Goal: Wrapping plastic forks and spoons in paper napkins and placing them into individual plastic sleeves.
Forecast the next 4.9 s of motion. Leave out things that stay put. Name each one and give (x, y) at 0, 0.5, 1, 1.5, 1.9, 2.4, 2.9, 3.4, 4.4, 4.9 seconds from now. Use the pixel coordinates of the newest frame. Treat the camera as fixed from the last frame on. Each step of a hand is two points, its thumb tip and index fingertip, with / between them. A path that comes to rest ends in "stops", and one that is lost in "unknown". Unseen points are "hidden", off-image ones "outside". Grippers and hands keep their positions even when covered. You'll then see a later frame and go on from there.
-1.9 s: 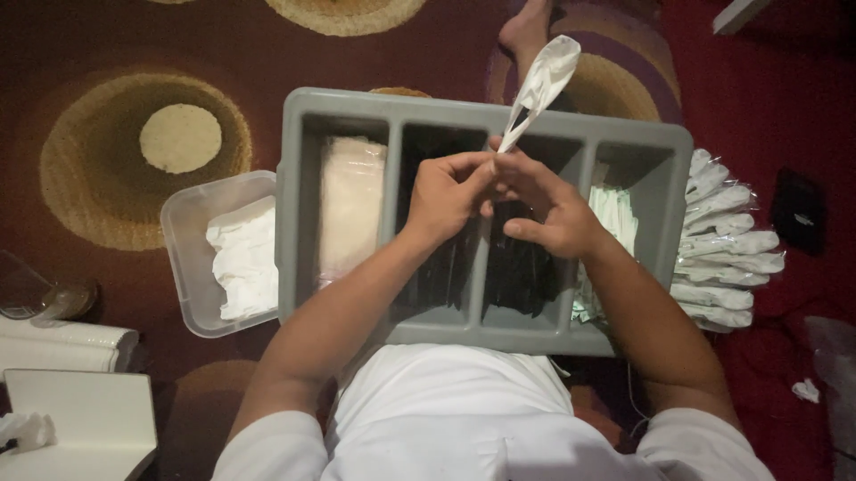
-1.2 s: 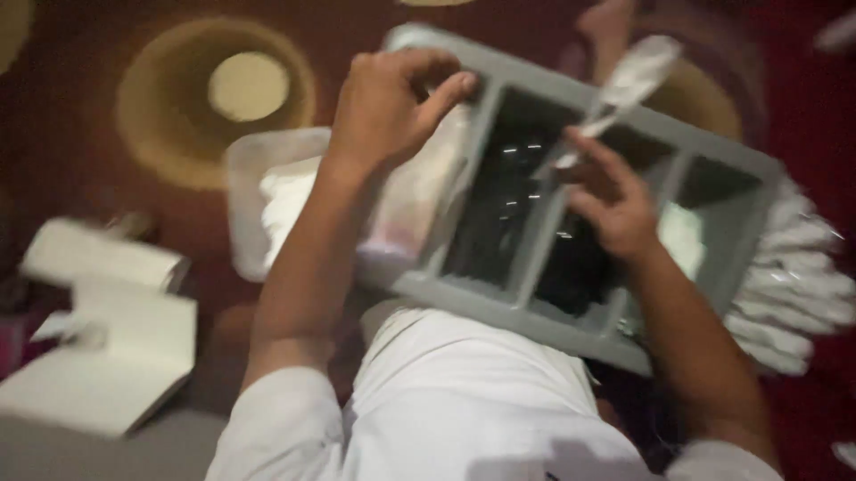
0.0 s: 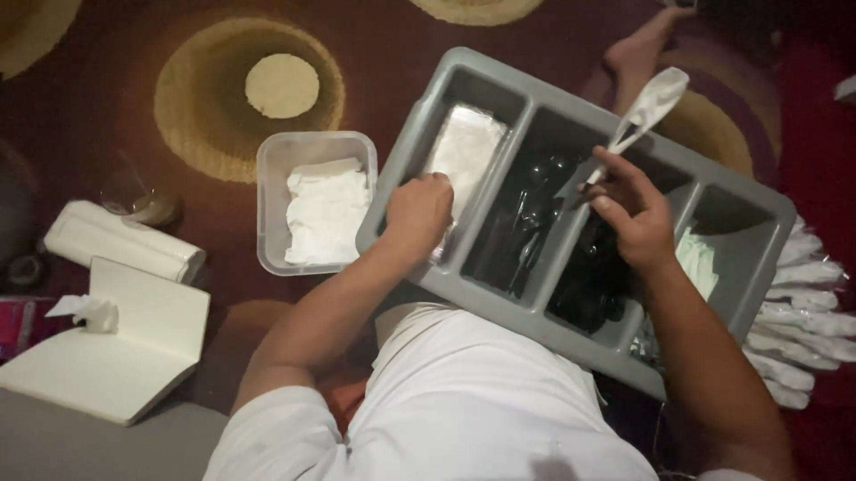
napkin-wrapped plastic cutlery: (638, 123) (628, 120) (630, 120) (659, 104) (656, 104) (672, 100) (587, 138) (566, 152) stops
clear plastic sleeve: hidden (455, 174) (446, 195) (580, 142) (588, 165) (588, 165) (543, 76) (524, 66) (529, 87) (552, 114)
left hand: (439, 214)/(433, 192) (439, 192)/(435, 190) (464, 180)/(453, 147) (592, 127)/(586, 111) (598, 157)/(578, 142) (580, 176)/(576, 170) (533, 96)/(533, 91) (521, 85)/(521, 84) (538, 110)/(543, 112) (553, 137)/(552, 131)
right hand: (595, 201)/(606, 156) (589, 202)/(599, 153) (589, 203)/(599, 155) (612, 191)/(621, 146) (599, 186)/(623, 145) (602, 182)/(631, 145) (602, 200)/(589, 186) (589, 208)/(579, 201) stops

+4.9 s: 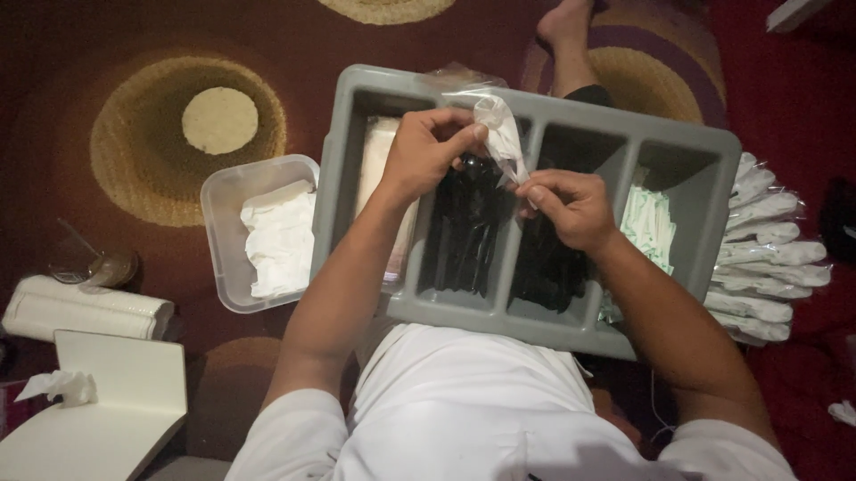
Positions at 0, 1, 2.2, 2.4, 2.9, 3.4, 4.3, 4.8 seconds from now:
napkin-wrapped plastic cutlery: (504, 143) (488, 135) (464, 115) (473, 120) (471, 122) (473, 125) (498, 148) (505, 157)
clear plastic sleeve: (479, 110) (465, 106) (440, 97) (453, 98) (449, 102) (451, 105) (478, 118) (487, 129)
paper-wrapped toothpick: hidden hidden hidden hidden (656, 180) (557, 202) (544, 200) (540, 204)
left hand: (483, 132)/(483, 126) (509, 144)/(494, 149) (473, 128)/(471, 129) (481, 132)/(479, 133) (480, 135)/(480, 134) (501, 129)/(481, 147) (523, 162)/(504, 166) (521, 175)/(508, 170)
right hand: (532, 190)/(518, 194) (523, 199)/(523, 180) (665, 192)/(671, 178) (632, 214)/(650, 209) (660, 199)/(669, 204) (560, 204)/(558, 196) (539, 191)/(540, 190) (537, 192)/(553, 186)

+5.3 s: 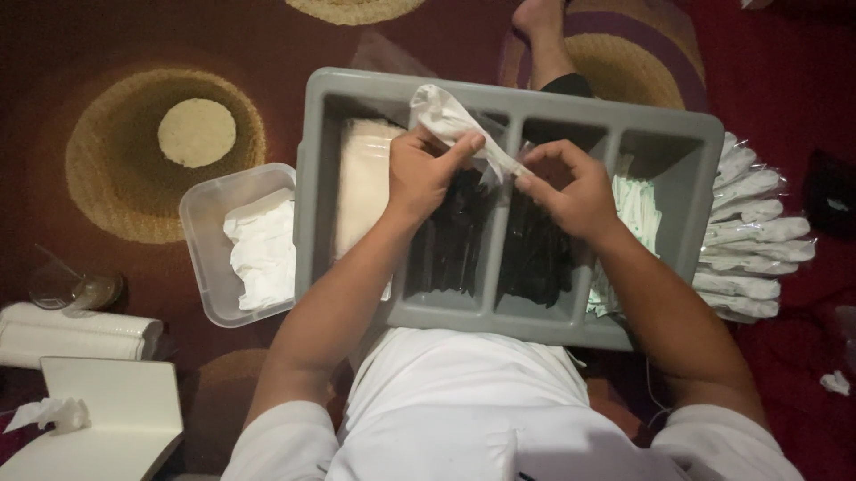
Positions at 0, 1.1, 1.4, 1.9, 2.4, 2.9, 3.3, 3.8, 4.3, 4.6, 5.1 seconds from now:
napkin-wrapped plastic cutlery: (460, 130) (453, 127) (447, 122) (451, 118) (445, 114) (518, 173) (546, 141) (557, 132) (555, 124) (551, 110) (564, 106)
clear plastic sleeve: (441, 114) (447, 123) (447, 122) (459, 127) (455, 128) (513, 190) (537, 159) (546, 147) (546, 136) (543, 125) (555, 120)
paper-wrapped toothpick: (506, 163) (488, 154) (484, 151) (478, 146) (471, 145) (509, 209) (525, 171) (529, 163) (526, 155) (520, 149) (527, 151)
left hand: (489, 139)/(471, 148) (503, 153)/(488, 161) (504, 156)/(492, 154) (516, 173)/(506, 165) (507, 168)/(486, 178) (510, 241)/(493, 236) (506, 207)/(502, 200) (501, 194)/(503, 187) (499, 185)/(497, 176) stops
right hand: (520, 181)/(530, 166) (527, 176)/(536, 166) (523, 182)/(536, 156) (517, 182)/(529, 156) (540, 186)/(533, 144) (555, 176)/(530, 140) (576, 145)/(572, 110) (589, 139)/(587, 103) (577, 146)/(583, 101) (549, 164)/(547, 127) (566, 151)/(561, 117)

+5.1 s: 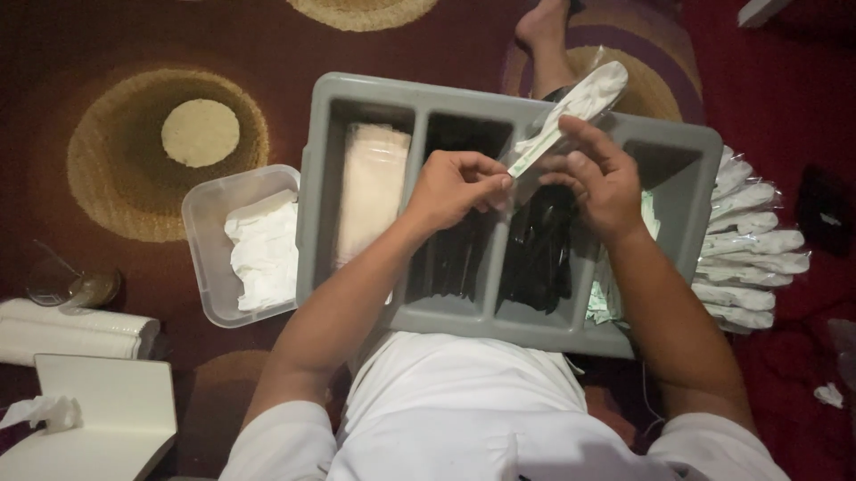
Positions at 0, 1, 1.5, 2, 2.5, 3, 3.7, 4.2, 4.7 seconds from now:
napkin-wrapped plastic cutlery: (571, 112) (588, 107) (593, 105) (696, 181) (765, 233) hidden hidden hidden hidden
clear plastic sleeve: (562, 126) (582, 114) (586, 113) (689, 186) (759, 235) hidden hidden hidden hidden
gray four-compartment cutlery tray: (503, 216) (503, 216) (503, 216) (503, 216) (503, 216) (503, 216) (485, 214) (490, 217) (483, 215)
left hand: (506, 185)/(505, 177) (505, 183)/(503, 176) (506, 180)/(503, 173) (488, 175)/(487, 174) (478, 171)/(466, 178) (467, 166)/(459, 172) (491, 173)/(472, 173) (499, 190)/(481, 190) (493, 179)/(482, 178)
right hand: (573, 156)/(567, 122) (587, 151)/(581, 115) (589, 149)/(588, 114) unknown

